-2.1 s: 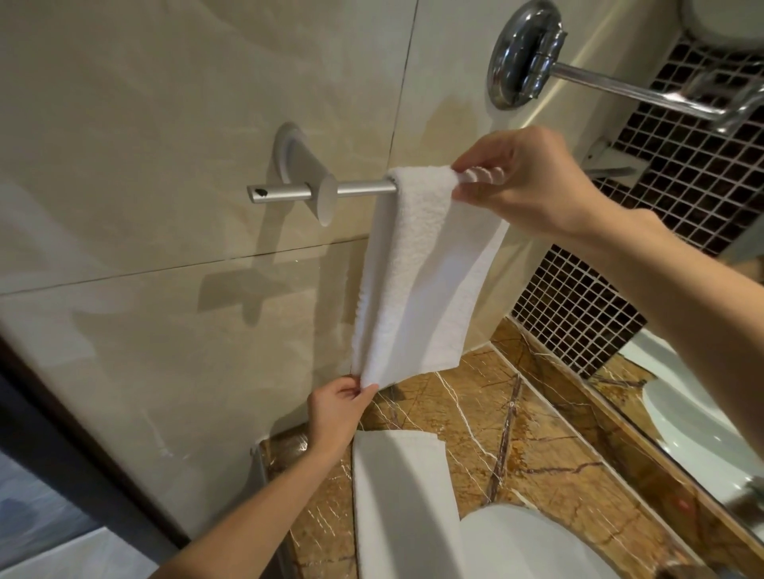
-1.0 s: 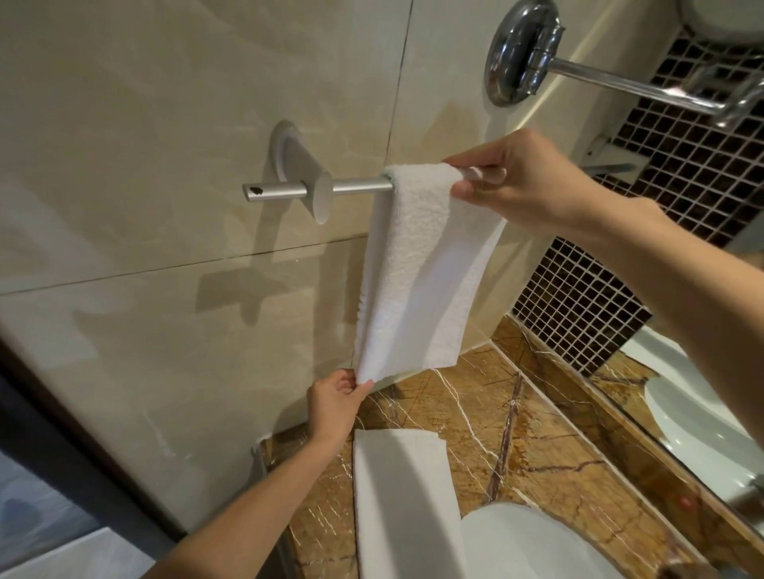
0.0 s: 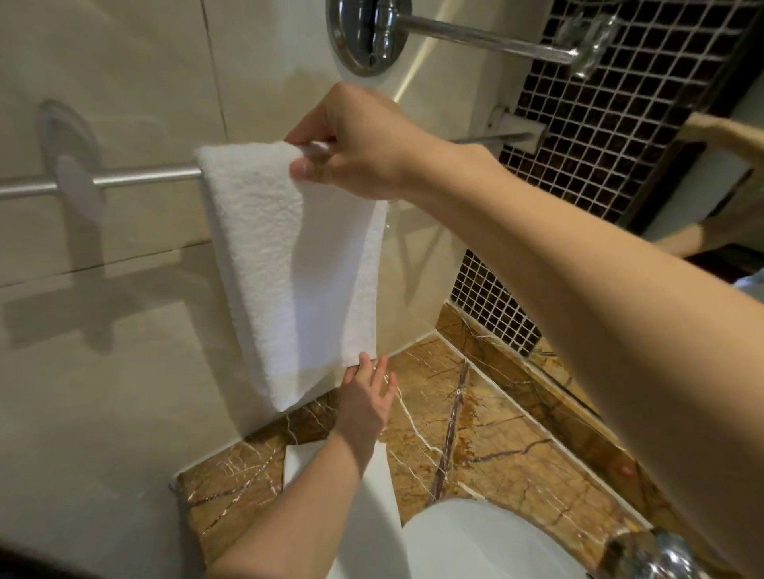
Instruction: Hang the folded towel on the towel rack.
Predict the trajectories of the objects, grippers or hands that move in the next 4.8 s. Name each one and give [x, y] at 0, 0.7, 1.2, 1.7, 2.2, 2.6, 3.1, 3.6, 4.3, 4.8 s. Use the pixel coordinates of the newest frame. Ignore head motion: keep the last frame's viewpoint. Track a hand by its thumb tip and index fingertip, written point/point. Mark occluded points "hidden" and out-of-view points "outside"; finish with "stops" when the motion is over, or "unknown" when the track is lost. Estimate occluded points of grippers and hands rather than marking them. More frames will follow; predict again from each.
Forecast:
white folded towel: [304, 269] [297, 278] [302, 273] [305, 273] [300, 273] [306, 271] [352, 264] [416, 241] [454, 230] [461, 229]
left hand: [365, 361]/[367, 356] [316, 420]/[295, 421] [310, 415]/[301, 409] [286, 407]/[284, 422] [278, 400]/[257, 394] [284, 396]/[279, 398] [327, 378]/[323, 388] [373, 344]/[367, 354] [411, 325]/[407, 332] [419, 320]/[413, 330]
right hand: [286, 157]/[286, 149] [290, 163]/[310, 149] [288, 167]/[290, 141] [288, 166]/[286, 140] [290, 165]/[302, 151] [296, 166]/[285, 146] [348, 158]/[350, 147] [439, 155]/[431, 136] [484, 150]/[476, 130] [489, 148]/[483, 127]

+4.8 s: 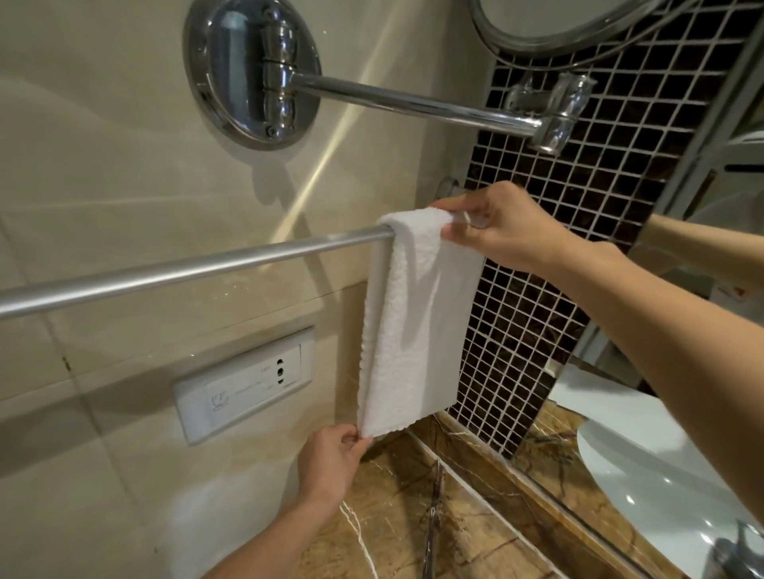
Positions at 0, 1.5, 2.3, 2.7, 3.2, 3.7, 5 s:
white folded towel: [415, 322] [428, 369] stops
left hand: [374, 433]/[367, 447] outside unknown
right hand: [440, 228]/[430, 204] outside/[497, 576] unknown

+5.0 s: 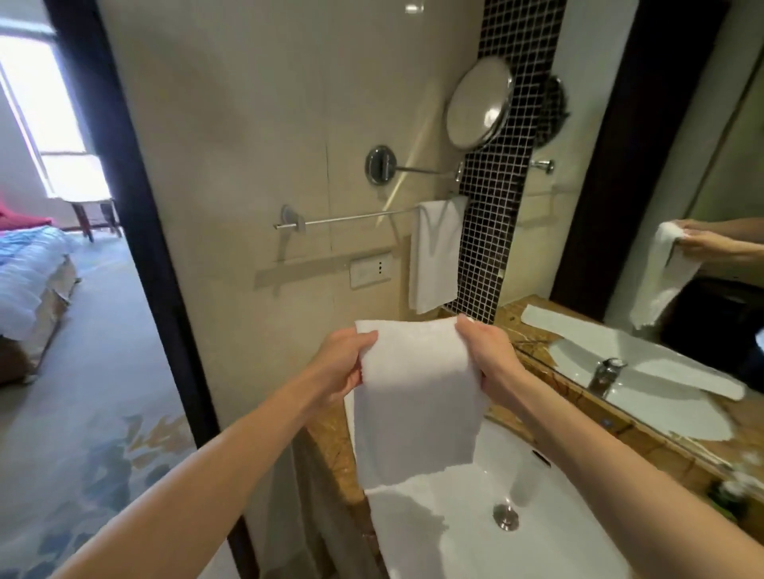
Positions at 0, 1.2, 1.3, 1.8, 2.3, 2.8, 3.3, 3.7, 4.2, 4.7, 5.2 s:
white folded towel: [415, 400] [377, 150] [366, 157] [355, 190] [353, 244] [354, 260] [353, 257] [351, 262] [347, 263] [354, 272] [347, 263]
left hand: [377, 338]/[386, 336] [323, 40]/[339, 39] [321, 54]/[336, 51] [325, 123]/[330, 130] [328, 193]/[323, 198] [332, 209]/[330, 210] [342, 215]/[326, 214] [345, 219]/[340, 216] [344, 207]/[343, 205] [355, 246]/[359, 243] [333, 319]/[331, 311]
right hand: [454, 320]/[444, 335] [393, 28]/[384, 45] [386, 42]/[374, 53] [373, 122]/[370, 136] [372, 188]/[380, 195] [380, 204]/[382, 210] [391, 208]/[389, 213] [388, 211]/[388, 215] [350, 212]/[346, 213] [351, 211]/[349, 213] [338, 212]/[339, 212]

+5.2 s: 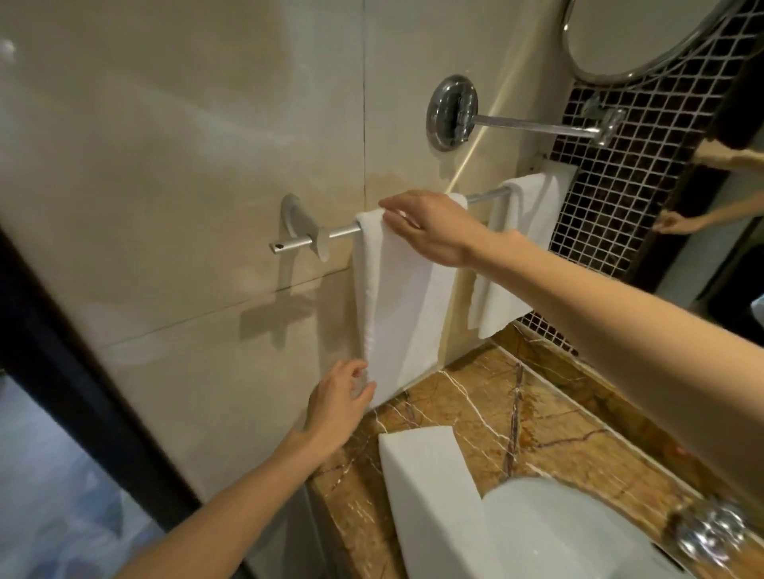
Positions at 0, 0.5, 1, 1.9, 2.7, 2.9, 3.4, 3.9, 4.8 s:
left hand: [374, 381]/[368, 363] [392, 395]/[385, 391] [390, 407]/[391, 412] [387, 396]/[375, 389] [377, 396]/[377, 395] [380, 391]/[363, 389] [381, 396]/[376, 391] [381, 398]/[381, 401] [385, 396]/[377, 393]

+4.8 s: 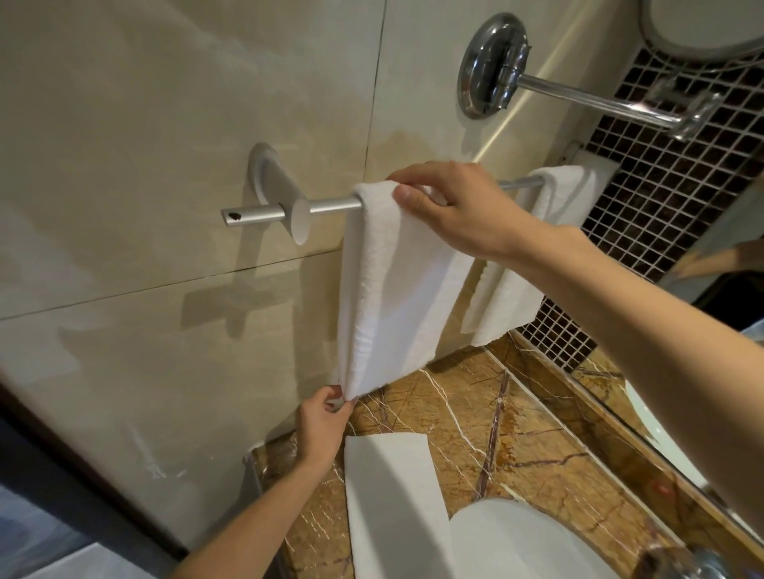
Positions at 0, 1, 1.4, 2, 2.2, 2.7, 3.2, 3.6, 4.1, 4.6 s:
white folded towel: [398, 290] [423, 280] [446, 275] [457, 270] [457, 271] [461, 282] [482, 293] stops
white folded towel: [398, 509] [398, 509] [398, 509] [398, 509] [398, 509] [398, 509] [398, 509] [398, 509] [398, 509] outside
left hand: [358, 400]/[350, 397] [376, 388]/[365, 389] [395, 379]/[385, 379] [405, 374]/[395, 374] [404, 375]/[396, 372] [399, 382]/[393, 368] [397, 422]/[383, 412] [402, 535]/[382, 499] outside outside
right hand: [394, 182]/[386, 175] [431, 185]/[425, 177] [460, 184]/[451, 176] [475, 181]/[465, 176] [474, 181]/[462, 175] [494, 219]/[480, 180] [509, 361]/[499, 307] [528, 524]/[523, 447] outside outside

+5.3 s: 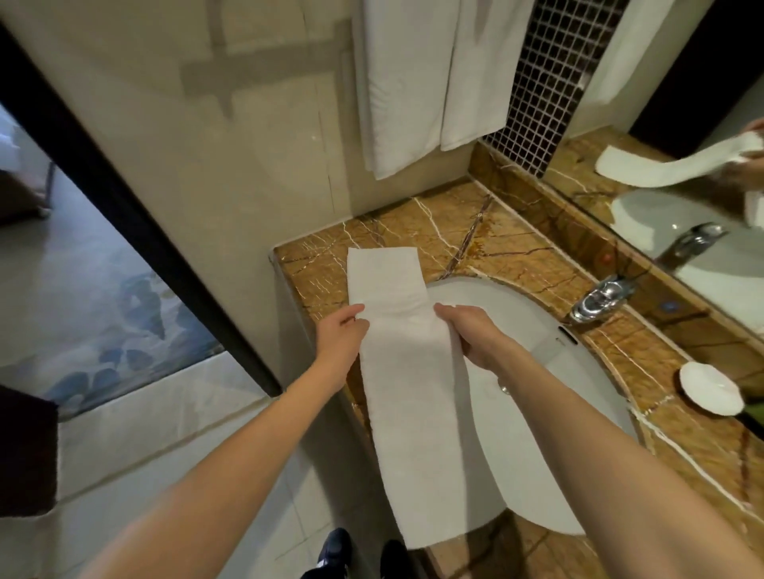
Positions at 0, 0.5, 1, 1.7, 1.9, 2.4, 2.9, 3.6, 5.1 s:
white folded towel: [409, 370] [375, 228] outside outside outside outside [325, 12] [316, 50] [320, 48]
left hand: [362, 323]/[360, 305] [308, 127]/[296, 105] outside unknown
right hand: [429, 310]/[430, 318] [414, 120]/[411, 132] outside unknown

